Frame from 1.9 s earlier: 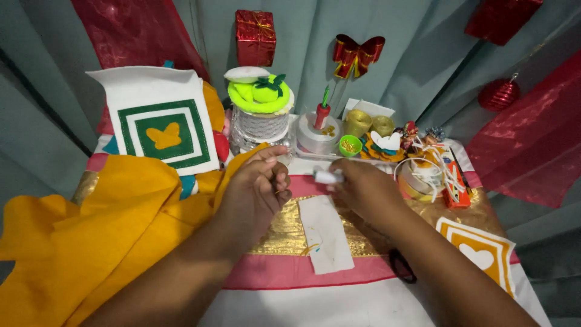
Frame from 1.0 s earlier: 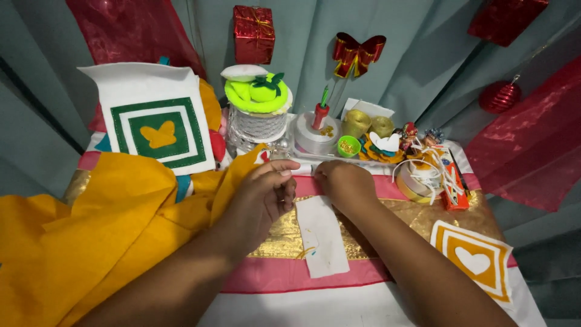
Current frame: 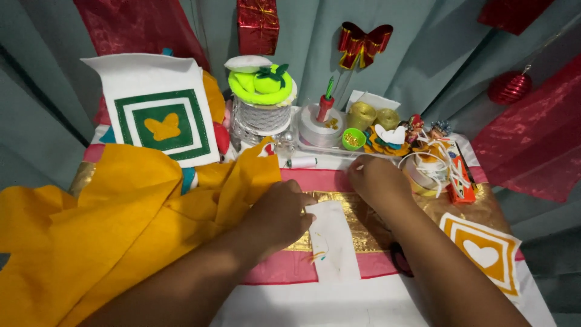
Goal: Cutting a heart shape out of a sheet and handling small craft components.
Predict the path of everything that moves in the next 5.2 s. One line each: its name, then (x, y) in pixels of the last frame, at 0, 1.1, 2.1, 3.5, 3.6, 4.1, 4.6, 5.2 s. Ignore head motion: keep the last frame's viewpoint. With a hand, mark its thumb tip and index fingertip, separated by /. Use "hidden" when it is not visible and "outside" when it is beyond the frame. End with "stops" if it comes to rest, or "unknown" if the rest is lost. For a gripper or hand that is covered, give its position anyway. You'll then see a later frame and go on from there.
strand of white thread: hidden (354, 185) (366, 199) (336, 178) (355, 164) (380, 168) (367, 172) (371, 169)
left hand: (309, 214)/(311, 204) (339, 213)/(344, 198) (344, 246)/(350, 228) (317, 183)/(321, 185) (315, 180)/(317, 188) (320, 185)/(318, 188) (320, 187)/(315, 195) (316, 192)/(318, 192)
right hand: (349, 172)/(350, 171) (355, 176)/(348, 176) (371, 158)/(366, 163) (378, 160)/(372, 161) (418, 138)/(417, 140) (489, 133)/(491, 135) (429, 161)/(417, 147) (432, 163)/(422, 155)

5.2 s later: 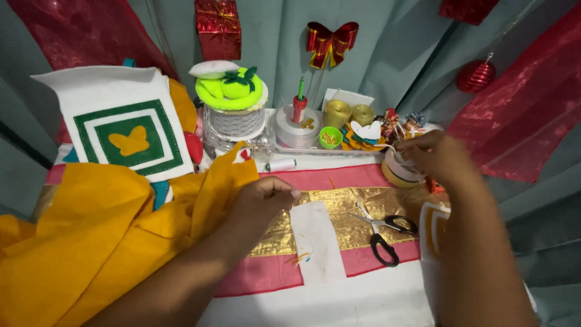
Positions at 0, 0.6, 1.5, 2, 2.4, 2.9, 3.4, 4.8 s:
strand of white thread: (350, 167) hidden hidden hidden hidden hidden (371, 194) hidden
tangled white cord: (399, 156) (399, 149) (400, 152) (396, 153) (422, 157) (419, 155) (417, 154) (418, 148)
left hand: (295, 196)/(297, 195) (296, 195)/(297, 195) (296, 199)/(297, 199) (294, 197)/(296, 197) (302, 198)/(296, 205) (302, 201)/(298, 207) (303, 203)/(298, 207) (305, 206)/(296, 215)
right hand: (409, 156)/(399, 149) (392, 143)/(398, 133) (402, 152)/(402, 150) (400, 150)/(399, 149) (446, 152)/(444, 136) (434, 178)/(439, 155) (427, 163)/(429, 164) (377, 192)/(375, 193)

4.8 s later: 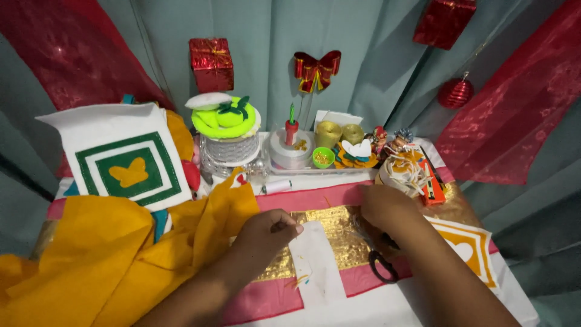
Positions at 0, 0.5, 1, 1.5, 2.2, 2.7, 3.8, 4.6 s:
left hand: (301, 228)/(292, 237) (300, 228)/(293, 237) (300, 230)/(290, 238) (300, 230)/(291, 239) (292, 232)/(296, 229) (296, 231)/(292, 235) (296, 225)/(289, 236) (285, 220)/(291, 222)
right hand: (370, 209)/(369, 211) (365, 169)/(369, 173) (376, 186)/(373, 194) (341, 200)/(335, 194) (344, 220)/(343, 206) (383, 182)/(375, 174) (420, 161)/(422, 129) (310, 245)/(309, 221)

